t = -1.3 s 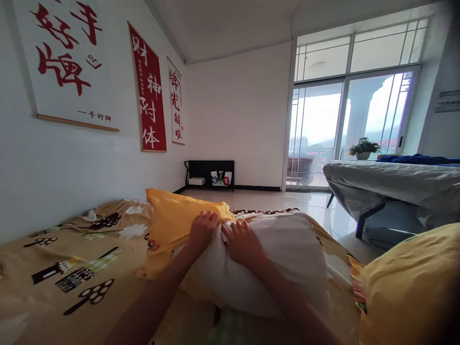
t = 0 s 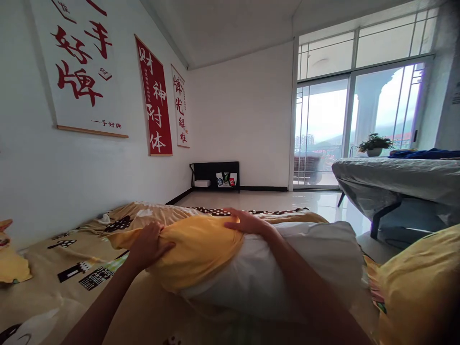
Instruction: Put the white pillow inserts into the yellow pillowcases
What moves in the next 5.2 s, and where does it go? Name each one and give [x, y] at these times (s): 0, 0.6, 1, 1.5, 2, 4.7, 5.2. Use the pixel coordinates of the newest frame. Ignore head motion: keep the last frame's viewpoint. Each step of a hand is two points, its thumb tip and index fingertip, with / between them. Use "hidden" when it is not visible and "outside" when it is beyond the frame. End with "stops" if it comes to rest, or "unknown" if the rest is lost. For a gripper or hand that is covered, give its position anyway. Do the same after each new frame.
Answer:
white pillow insert: [277, 273] [261, 280] [265, 276] [257, 284] [253, 280] [242, 290] [243, 295]
yellow pillowcase with carrot print: [188, 249] [180, 253] [176, 242] [174, 252] [168, 243] [244, 229] [244, 228]
left hand: [174, 241]/[166, 232] [170, 214]/[162, 221] [166, 207]/[147, 211] [160, 222]/[149, 218] [210, 251]/[216, 227] unknown
right hand: [224, 225]/[225, 218] [234, 225]/[235, 228] [241, 198]/[238, 201] [254, 206]/[249, 208] [256, 204]/[255, 209] [258, 327]/[243, 315] [266, 258]/[259, 249]

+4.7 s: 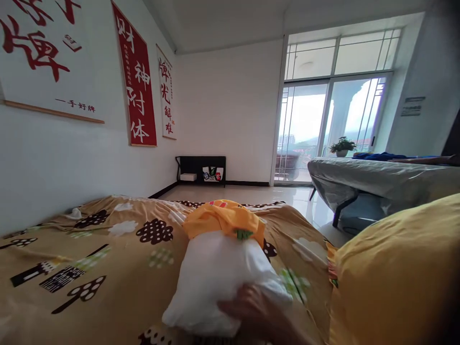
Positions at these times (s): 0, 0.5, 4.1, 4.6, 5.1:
white pillow insert: [219, 278] [220, 282] [228, 271] [236, 265] [233, 317]
right hand: [232, 310]/[219, 301] [243, 247]/[237, 239] [243, 258]/[243, 261] unknown

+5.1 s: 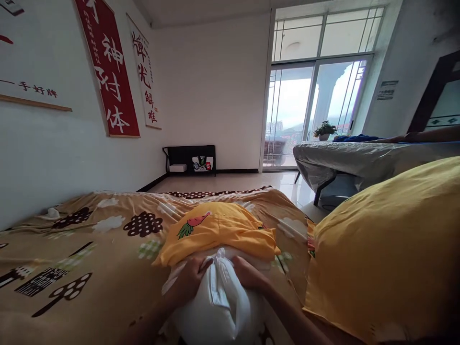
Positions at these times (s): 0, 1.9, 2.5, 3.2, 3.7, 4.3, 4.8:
white pillow insert: [219, 295] [237, 282] [230, 270] [227, 268] [223, 240] [230, 257] [246, 259]
yellow pillowcase with carrot print: [217, 231] [219, 224] [226, 222] [221, 216] [204, 210] [217, 215] [214, 215]
left hand: [213, 256]/[209, 267] [211, 238]/[215, 235] [190, 226]/[196, 218] [204, 230]/[204, 224] [198, 220]/[201, 228] [209, 231]/[205, 233] [215, 223]/[216, 226]

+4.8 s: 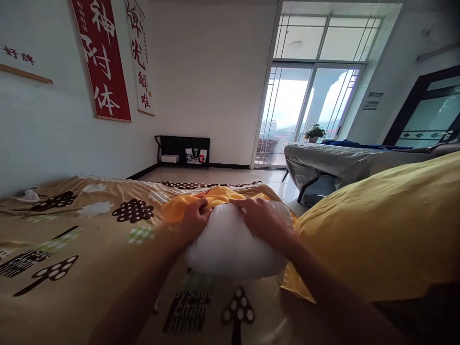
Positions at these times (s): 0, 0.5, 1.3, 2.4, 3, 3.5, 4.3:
white pillow insert: [237, 241] [232, 259] [239, 269] [251, 248] [247, 257] [246, 253] [261, 252]
yellow pillowcase with carrot print: [208, 202] [208, 210] [208, 222] [213, 208] [216, 216] [218, 213] [225, 207]
right hand: [242, 208]/[230, 200] [220, 234]/[217, 221] [217, 260]/[217, 250] [249, 228]/[247, 217] [238, 236]/[233, 231] [245, 229]/[245, 225] [264, 226]/[262, 224]

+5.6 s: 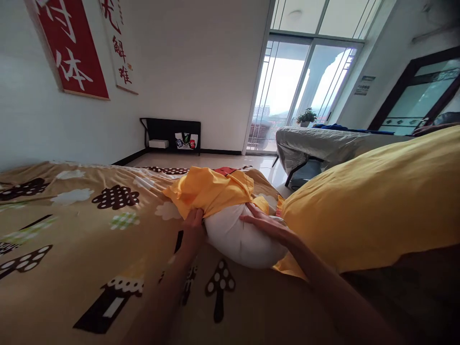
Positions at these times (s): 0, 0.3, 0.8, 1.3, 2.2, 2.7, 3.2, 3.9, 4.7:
white pillow insert: [244, 236] [244, 237] [241, 234] [246, 241] [226, 241] [211, 239] [215, 248] [213, 245] [148, 261]
yellow pillowcase with carrot print: [210, 190] [210, 196] [203, 198] [203, 202] [188, 207] [178, 204] [185, 203] [179, 206] [163, 189]
left hand: [196, 218]/[204, 219] [196, 228]/[203, 232] [192, 239]/[194, 234] [196, 234]/[201, 235] [171, 253]/[176, 263] [154, 256]/[154, 257] [164, 244]/[163, 245] [157, 255]/[162, 257] [165, 201]/[165, 189]
right hand: [240, 215]/[240, 206] [222, 216]/[236, 209] [208, 228]/[216, 211] [234, 245]/[243, 225] [193, 252]/[195, 253] [172, 255]/[174, 253] [187, 260]/[175, 241] [171, 278]/[165, 265] [154, 298]/[146, 277]

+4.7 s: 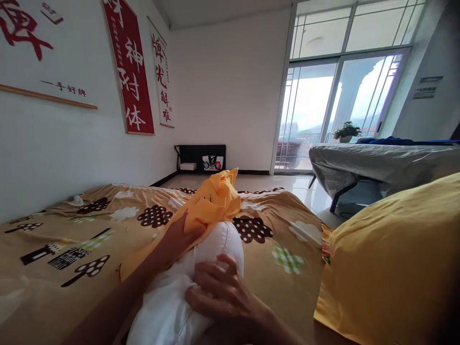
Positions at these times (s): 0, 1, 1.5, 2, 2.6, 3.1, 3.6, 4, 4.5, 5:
white pillow insert: [190, 283] [183, 288] [190, 277] [197, 273] [188, 275] [200, 263] [206, 244] [207, 236] [209, 226] [241, 221]
yellow pillowcase with carrot print: [201, 213] [190, 216] [187, 217] [184, 217] [177, 221] [176, 224] [172, 218] [188, 200] [219, 187] [235, 184]
left hand: [204, 225]/[202, 213] [184, 245]/[186, 248] unknown
right hand: [197, 325]/[189, 299] [192, 296]/[180, 287] [194, 256]/[194, 255] [181, 244]/[181, 245] [195, 289]/[199, 249] [186, 245]/[186, 240] [167, 294]/[164, 276] unknown

